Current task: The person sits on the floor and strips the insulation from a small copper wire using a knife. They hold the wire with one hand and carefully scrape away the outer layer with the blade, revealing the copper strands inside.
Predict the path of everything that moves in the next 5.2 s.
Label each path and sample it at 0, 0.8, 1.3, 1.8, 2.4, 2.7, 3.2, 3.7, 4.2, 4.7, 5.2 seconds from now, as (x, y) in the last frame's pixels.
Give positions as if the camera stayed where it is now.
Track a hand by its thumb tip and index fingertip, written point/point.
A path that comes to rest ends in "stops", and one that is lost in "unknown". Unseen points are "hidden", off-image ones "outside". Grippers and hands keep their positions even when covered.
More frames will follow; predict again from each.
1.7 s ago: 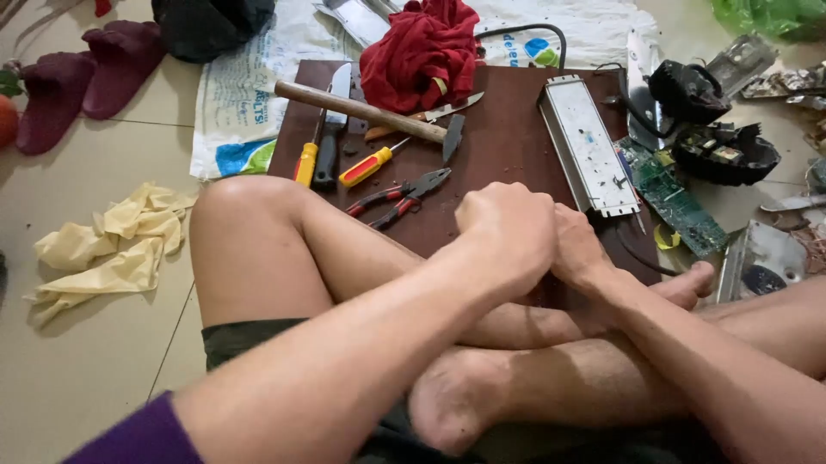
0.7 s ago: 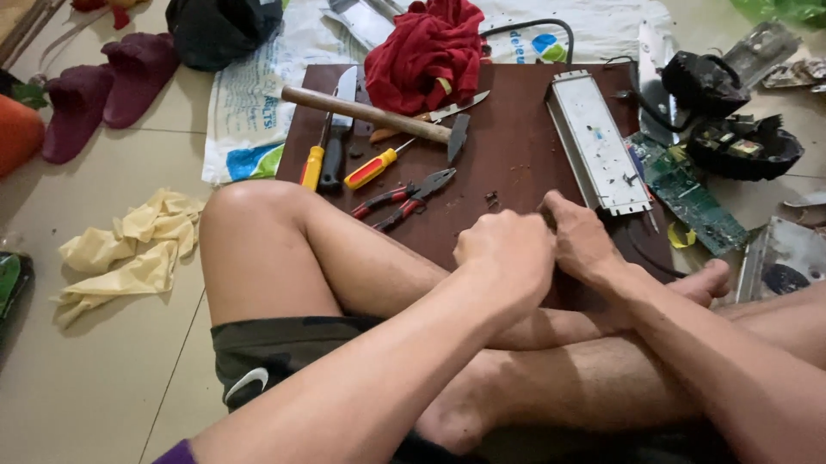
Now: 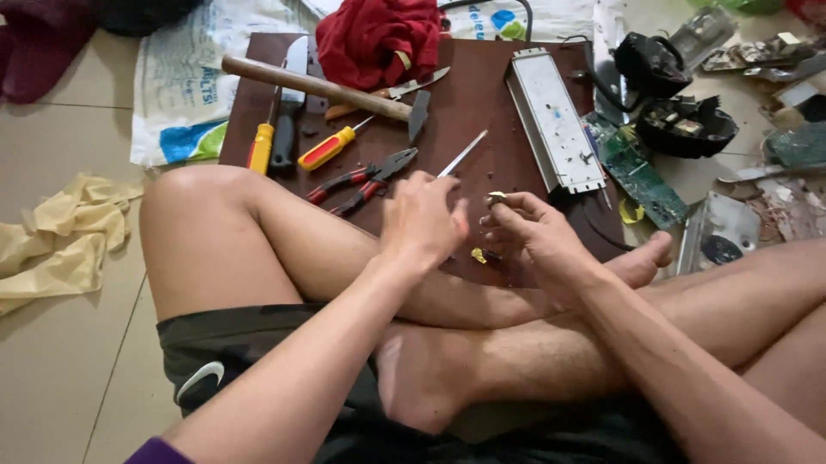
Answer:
blue-handled screwdriver: (445, 171) (422, 169) stops
small copper wire coil: (496, 198) (484, 221) (486, 215) (483, 229) (475, 220) stops
long yellow tape strip: hidden hidden hidden (483, 235) (473, 232) (468, 230) (477, 226) (487, 222) (496, 211) stops
left hand: (460, 203)/(458, 189) (472, 224)/(475, 214) (474, 231)/(478, 222) (482, 224)/(476, 217) (469, 219)/(466, 211) (471, 220)/(467, 213) (478, 223)/(468, 220) (469, 221)/(470, 218) (465, 219)/(472, 209) (477, 224)/(473, 211) (473, 218)/(478, 212)
right hand: (492, 208)/(491, 202) (479, 232)/(477, 216) (485, 215)/(486, 210) (486, 217)/(490, 217) (479, 227)/(480, 216) (477, 227)/(482, 214) (487, 228)/(480, 217) (494, 216)/(487, 214) (498, 221)/(501, 198) (480, 228)/(481, 217) (473, 234)/(469, 228)

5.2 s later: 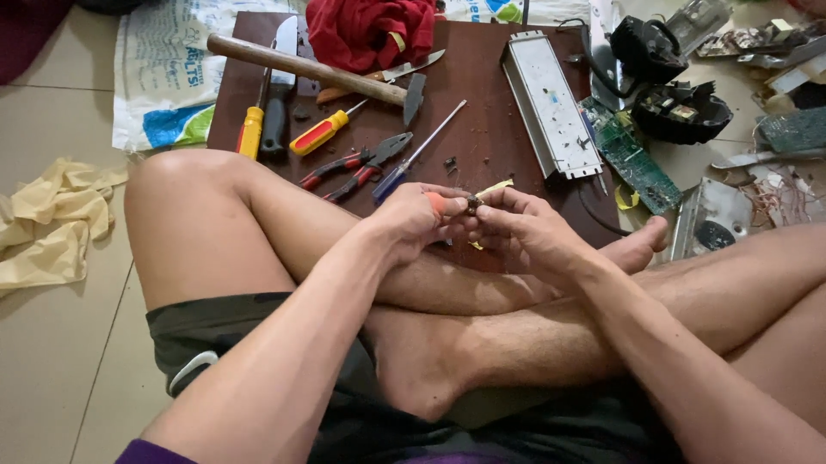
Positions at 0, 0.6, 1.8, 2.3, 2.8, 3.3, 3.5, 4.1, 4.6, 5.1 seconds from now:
left hand: (469, 201)/(473, 196) (463, 201)/(462, 194) (478, 212)/(472, 202) (467, 209)/(466, 201) (475, 218)/(472, 203) (470, 213)/(472, 207) (473, 222)/(474, 211) (445, 215)/(449, 203) (465, 216)/(454, 192) (474, 215)/(474, 199)
right hand: (469, 216)/(465, 210) (484, 209)/(483, 205) (486, 209)/(479, 210) (484, 212)/(479, 210) (479, 217)/(475, 212) (480, 215)/(478, 221) (490, 207)/(484, 212) (509, 199)/(508, 207) (491, 216)/(494, 190) (476, 217)/(481, 230)

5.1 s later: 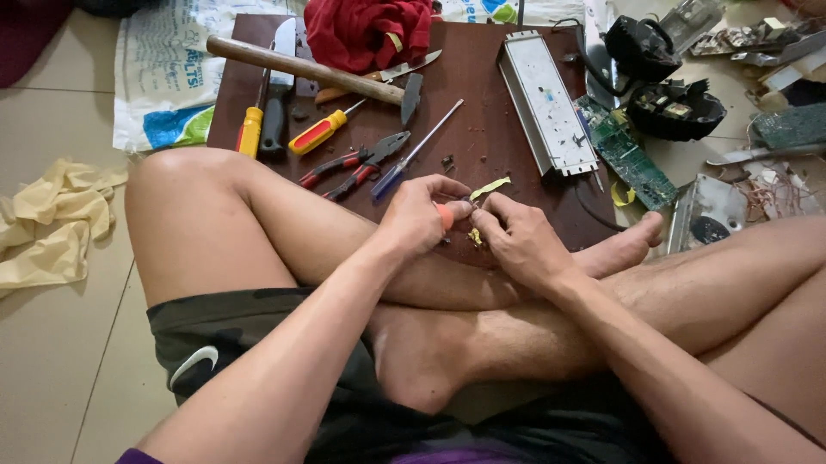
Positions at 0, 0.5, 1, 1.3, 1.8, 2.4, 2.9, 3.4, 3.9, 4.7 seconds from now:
small copper wire coil: (471, 206) (472, 210) (476, 217) (480, 222) (468, 211) (471, 213) (475, 219) (475, 212) (482, 217) (485, 222)
left hand: (470, 212)/(470, 196) (463, 213)/(469, 210) (475, 222)/(476, 212) (480, 220)/(482, 209) (460, 212)/(464, 207) (466, 214)/(469, 207) (473, 217)/(476, 203) (469, 213)/(470, 202) (473, 224)/(477, 216) (477, 219)/(476, 223)
right hand: (472, 214)/(478, 228) (498, 211)/(498, 233) (486, 218)/(481, 218) (483, 224)/(495, 228) (487, 216)/(475, 200) (500, 189)/(500, 217) (484, 208)/(475, 222) (481, 213)/(475, 207) (503, 208)/(507, 214) (493, 218)/(497, 238)

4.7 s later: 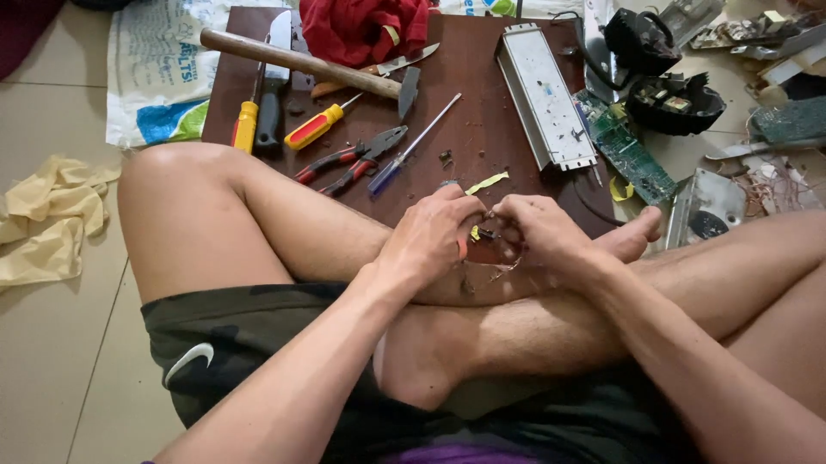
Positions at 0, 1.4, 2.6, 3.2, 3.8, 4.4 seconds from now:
left hand: (478, 217)/(477, 220) (484, 211)/(486, 210) (468, 222)/(476, 226) (474, 208)/(478, 211) (472, 217)/(480, 225) (464, 228)/(475, 233)
right hand: (493, 215)/(498, 235) (489, 213)/(487, 211) (487, 220)/(484, 222) (490, 219)/(483, 231) (485, 221)/(485, 209) (486, 228)/(475, 208)

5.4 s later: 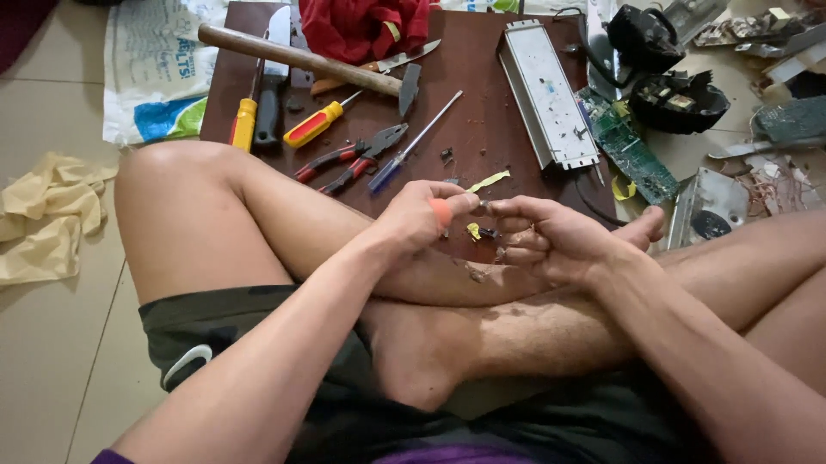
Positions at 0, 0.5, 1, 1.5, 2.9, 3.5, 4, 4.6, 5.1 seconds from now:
small copper wire coil: (481, 208) (477, 197) (477, 213) (485, 206) (437, 188) (457, 189) (464, 193) (478, 192) (480, 193)
left hand: (480, 202)/(482, 209) (495, 197)/(494, 215) (481, 205)/(481, 217) (476, 196)/(473, 207) (431, 171)/(436, 175) (424, 150)/(431, 171) (446, 193)/(462, 178) (479, 191)/(474, 184) (476, 191)/(473, 188)
right hand: (490, 217)/(489, 216) (487, 212)/(484, 191) (493, 201)/(502, 203) (548, 186)/(540, 184) (685, 101)/(677, 100) (464, 207)/(456, 211) (490, 185)/(479, 186) (483, 183)/(477, 192) (500, 184)/(494, 194)

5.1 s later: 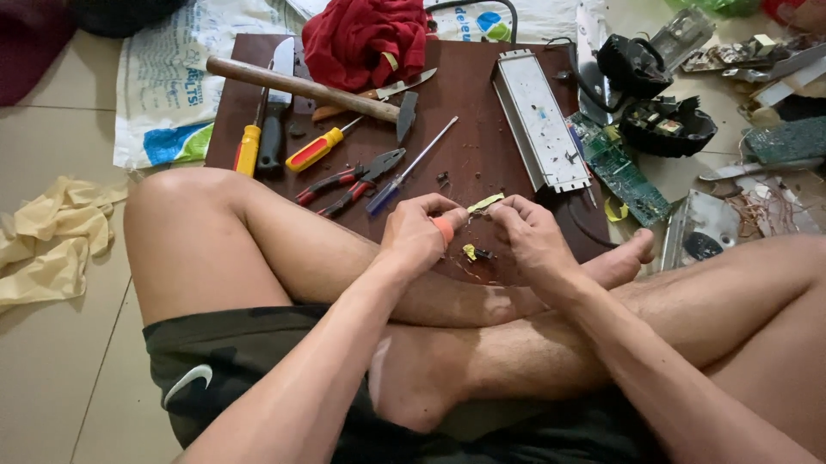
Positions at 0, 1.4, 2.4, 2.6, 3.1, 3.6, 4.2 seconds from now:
small copper wire coil: (472, 218) (471, 226) (455, 218) (482, 226) (479, 239) (467, 221) (466, 224)
left hand: (468, 216)/(466, 213) (465, 223)/(468, 230) (447, 186)/(451, 192) (483, 224)/(478, 240) (475, 231)/(471, 238) (464, 224)/(466, 230) (467, 229)/(467, 237)
right hand: (492, 209)/(486, 218) (496, 224)/(498, 233) (496, 222)/(494, 230) (488, 222)/(488, 232) (486, 233)/(494, 246) (475, 231)/(476, 199) (470, 233)/(467, 228)

